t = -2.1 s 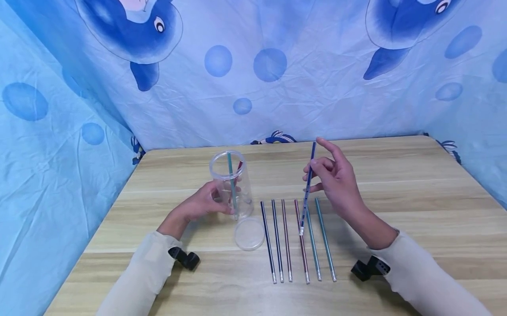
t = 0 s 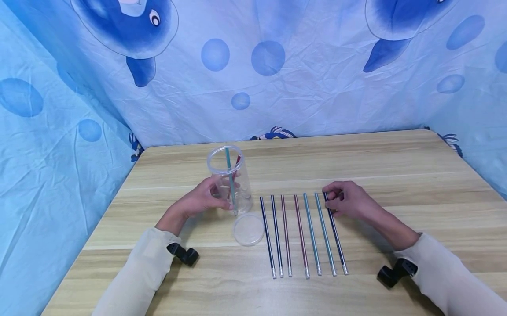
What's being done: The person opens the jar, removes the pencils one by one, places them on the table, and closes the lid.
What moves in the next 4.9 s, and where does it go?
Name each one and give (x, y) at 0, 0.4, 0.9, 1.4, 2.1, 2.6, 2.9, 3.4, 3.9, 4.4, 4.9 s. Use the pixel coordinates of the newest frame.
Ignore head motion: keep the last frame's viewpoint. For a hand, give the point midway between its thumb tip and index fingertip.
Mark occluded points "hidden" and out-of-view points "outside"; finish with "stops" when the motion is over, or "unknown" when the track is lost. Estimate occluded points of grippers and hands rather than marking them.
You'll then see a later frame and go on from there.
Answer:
dark blue pencil: (336, 233) (336, 233) (338, 233) (323, 194) stops
right hand: (321, 199) (322, 199) (323, 197) (320, 184) (269, 165) (235, 155) (226, 148) (227, 151) (226, 152) (217, 159) (218, 156)

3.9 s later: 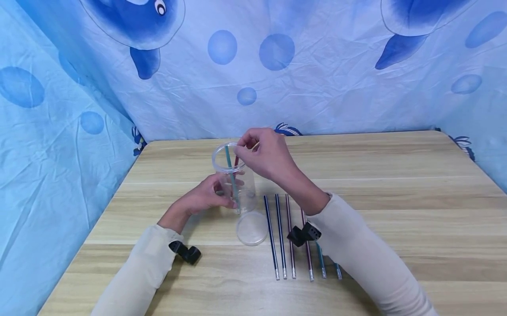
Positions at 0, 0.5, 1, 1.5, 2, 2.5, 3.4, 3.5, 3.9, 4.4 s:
red pencil: (234, 174) (230, 176) (232, 179) (235, 172) (242, 160) (241, 164) (242, 130) (251, 124) (315, 110) (326, 146)
right hand: (232, 150) (223, 157) (224, 154) (230, 140) (233, 125) (229, 129) (243, 99) (262, 91) (366, 92) (367, 122)

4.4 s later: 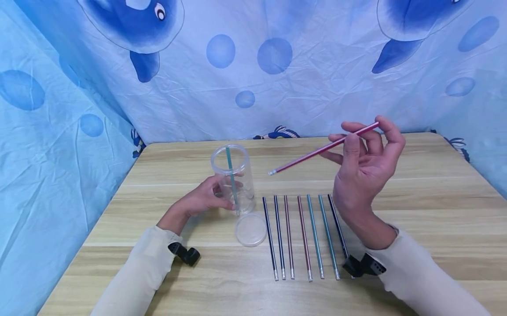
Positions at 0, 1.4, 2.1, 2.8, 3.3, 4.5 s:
red pencil: (324, 148) (362, 223) (354, 236) (353, 237) (354, 238) (342, 201)
right hand: (363, 125) (354, 183) (340, 198) (335, 201) (336, 201) (303, 168)

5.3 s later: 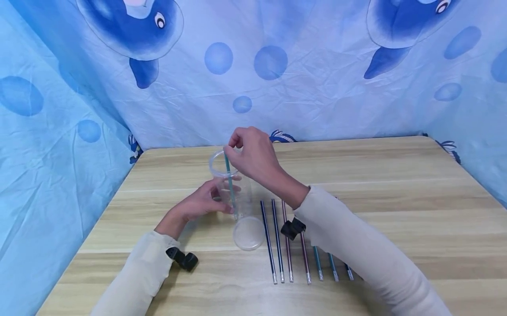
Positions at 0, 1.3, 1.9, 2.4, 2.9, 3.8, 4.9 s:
teal pencil: (231, 185) (229, 187) (231, 185) (236, 173) (239, 169) (245, 145) (270, 119)
right hand: (225, 150) (225, 165) (227, 162) (229, 144) (228, 138) (242, 116) (283, 85)

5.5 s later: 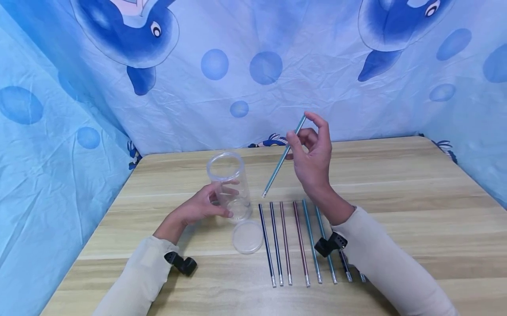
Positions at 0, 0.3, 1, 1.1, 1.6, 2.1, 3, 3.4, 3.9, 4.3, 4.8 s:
teal pencil: (284, 156) (296, 174) (325, 198) (330, 202) (348, 212) (363, 226) (364, 241) (363, 241) (359, 238) stops
right hand: (293, 122) (304, 138) (321, 160) (323, 162) (333, 174) (339, 189) (341, 204) (340, 205) (340, 200) stops

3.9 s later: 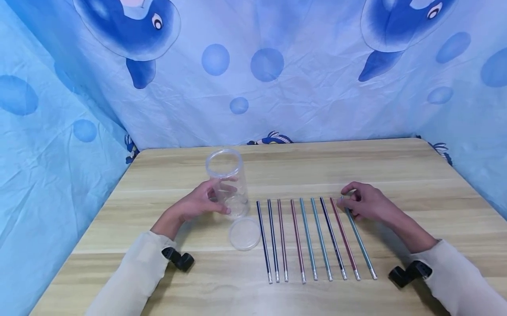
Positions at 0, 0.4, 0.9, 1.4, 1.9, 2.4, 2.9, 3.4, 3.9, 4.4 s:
clear round plastic lid: (244, 233) (244, 233) (244, 233) (244, 233) (244, 233) (242, 239) (228, 182) (223, 163) stops
right hand: (338, 199) (338, 197) (337, 197) (339, 195) (252, 239) (234, 247) (221, 193) (215, 167) stops

